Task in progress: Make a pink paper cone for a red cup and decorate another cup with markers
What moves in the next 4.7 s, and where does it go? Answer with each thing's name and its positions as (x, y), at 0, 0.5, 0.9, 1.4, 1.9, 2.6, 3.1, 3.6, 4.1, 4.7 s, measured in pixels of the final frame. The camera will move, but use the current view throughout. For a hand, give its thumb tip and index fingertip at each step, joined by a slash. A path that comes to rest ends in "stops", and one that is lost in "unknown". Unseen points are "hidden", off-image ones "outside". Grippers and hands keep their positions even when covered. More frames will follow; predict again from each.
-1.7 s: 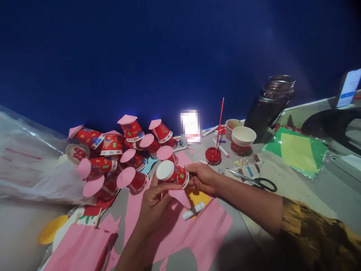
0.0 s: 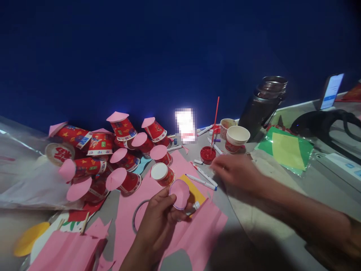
pink paper cone: (179, 193) (168, 198) (170, 197) (165, 200) (174, 199) (183, 198) (183, 197) (185, 193) (180, 196) (182, 196)
white glue tube: (193, 209) (193, 209) (193, 209) (189, 210) (192, 181) (185, 196) (188, 192) (187, 190) stops
left hand: (182, 194)/(181, 191) (176, 192)/(172, 185) (170, 191)/(172, 185) (166, 188)/(167, 183) (172, 191)/(172, 182) (183, 193)/(190, 196) (185, 194)/(190, 189) (181, 195)/(183, 185) (174, 188)/(186, 187) (173, 191)/(185, 184)
right hand: (210, 174)/(216, 179) (203, 175)/(204, 180) (202, 178)/(205, 181) (191, 215)/(195, 207) (194, 184)/(192, 185) (186, 198)/(184, 193) (189, 195)/(186, 190) (191, 194)/(185, 188) (191, 198)/(183, 193) (193, 196)/(185, 192)

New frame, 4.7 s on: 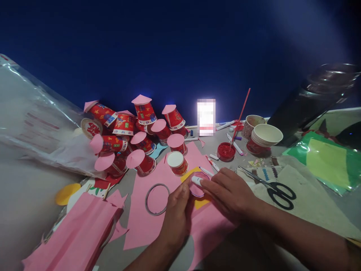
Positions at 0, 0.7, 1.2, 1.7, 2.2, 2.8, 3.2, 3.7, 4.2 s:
left hand: (189, 180)/(201, 176) (195, 187)/(197, 174) (194, 186)/(197, 174) (190, 188)/(196, 174) (189, 186)/(198, 172) (179, 175)/(199, 175) (179, 176)/(200, 174) (187, 185)/(195, 177) (192, 191)/(198, 178)

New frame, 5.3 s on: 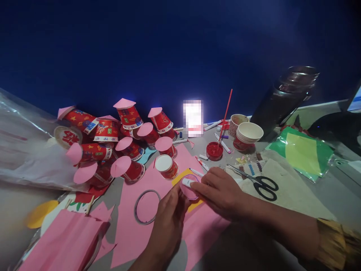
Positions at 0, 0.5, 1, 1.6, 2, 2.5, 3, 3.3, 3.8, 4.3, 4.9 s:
red paper cup: (166, 166) (166, 166) (166, 166) (166, 166) (172, 168) (172, 168) (184, 174) (191, 176) (191, 178) (194, 177) (195, 179)
pink paper cone: (190, 189) (188, 189) (187, 197) (154, 160) (166, 163) (168, 164) (171, 175) (176, 175) (177, 176) (181, 172) (179, 177)
white glue tube: (190, 183) (190, 180) (195, 187) (193, 191) (194, 195) stops
left hand: (183, 188)/(188, 177) (179, 183)/(185, 180) (184, 192)/(191, 175) (162, 157)/(159, 146) (175, 161)/(170, 149) (172, 163)/(170, 154) (187, 175)/(182, 150) (193, 178)/(186, 154) (194, 179)/(187, 156) (173, 180)/(172, 152) (183, 182)/(176, 162)
right hand: (199, 189)/(191, 184) (199, 188)/(192, 184) (196, 191)/(191, 186) (201, 195)/(192, 192) (198, 195)/(192, 192) (195, 198)/(191, 198) (197, 183)/(197, 175) (206, 177)/(200, 185) (206, 178)/(198, 187) (210, 173)/(203, 182) (207, 178)/(201, 186)

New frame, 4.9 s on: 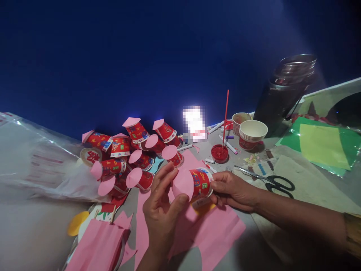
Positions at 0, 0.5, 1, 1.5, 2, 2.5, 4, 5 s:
red paper cup: (201, 184) (200, 183) (204, 185) (206, 188) (206, 186) (205, 186) (204, 193) (205, 190)
pink paper cone: (183, 185) (181, 181) (187, 184) (189, 192) (189, 190) (188, 190) (186, 200) (188, 193)
left hand: (185, 190)/(177, 172) (181, 186)/(175, 167) (172, 178)/(174, 186) (175, 184)/(170, 197) (176, 183)/(172, 197) (176, 183)/(174, 194) (179, 183)/(180, 183) (194, 203)/(190, 180)
right hand: (210, 184)/(207, 191) (211, 185)/(207, 193) (211, 179)/(211, 188) (209, 182)/(213, 192) (209, 181)/(211, 190) (210, 182)/(211, 191) (211, 184)/(213, 192) (211, 180)/(215, 191)

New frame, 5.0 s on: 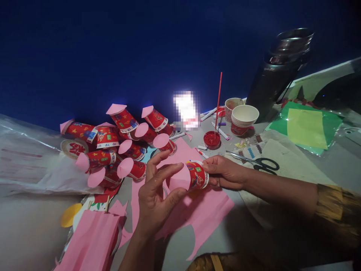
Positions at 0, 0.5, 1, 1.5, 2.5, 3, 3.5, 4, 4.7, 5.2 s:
red paper cup: (197, 175) (199, 174) (177, 178) stops
pink paper cone: (180, 179) (181, 170) (172, 167) stops
left hand: (186, 188)/(181, 166) (192, 203)/(164, 149) (183, 173)/(160, 150) (159, 173)/(157, 159) (168, 171)/(168, 161) (162, 170)/(163, 161) (163, 168)/(164, 160) (160, 168)/(162, 160) (164, 169)/(163, 159) (159, 169)/(162, 159)
right hand: (202, 165)/(206, 175) (204, 163)/(209, 174) (198, 154)/(202, 162) (176, 161)/(170, 155) (174, 173)/(166, 160) (177, 165)/(169, 151) (176, 160)/(170, 153) (179, 157)/(174, 150) (174, 175)/(171, 151) (175, 174)/(170, 154)

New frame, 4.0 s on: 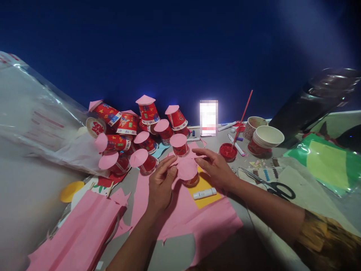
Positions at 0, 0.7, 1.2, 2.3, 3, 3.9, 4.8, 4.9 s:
red paper cup: (191, 181) (191, 181) (191, 181) (191, 176) (185, 172) (179, 175) (100, 107) (103, 112)
pink paper cone: (187, 169) (186, 168) (187, 168) (184, 166) (170, 162) (156, 169) (76, 93) (83, 97)
left hand: (175, 166)/(178, 159) (179, 168)/(179, 158) (174, 167)/(178, 158) (191, 176)/(169, 151) (176, 171)/(171, 155) (172, 187)/(157, 159) (97, 108)/(66, 88) (103, 111)/(72, 90)
right hand: (195, 160)/(191, 151) (187, 176)/(188, 152) (189, 176)/(188, 155) (203, 160)/(197, 153) (202, 173)/(201, 179) (190, 184)/(194, 186) (193, 191)/(194, 193) (195, 190)/(194, 193)

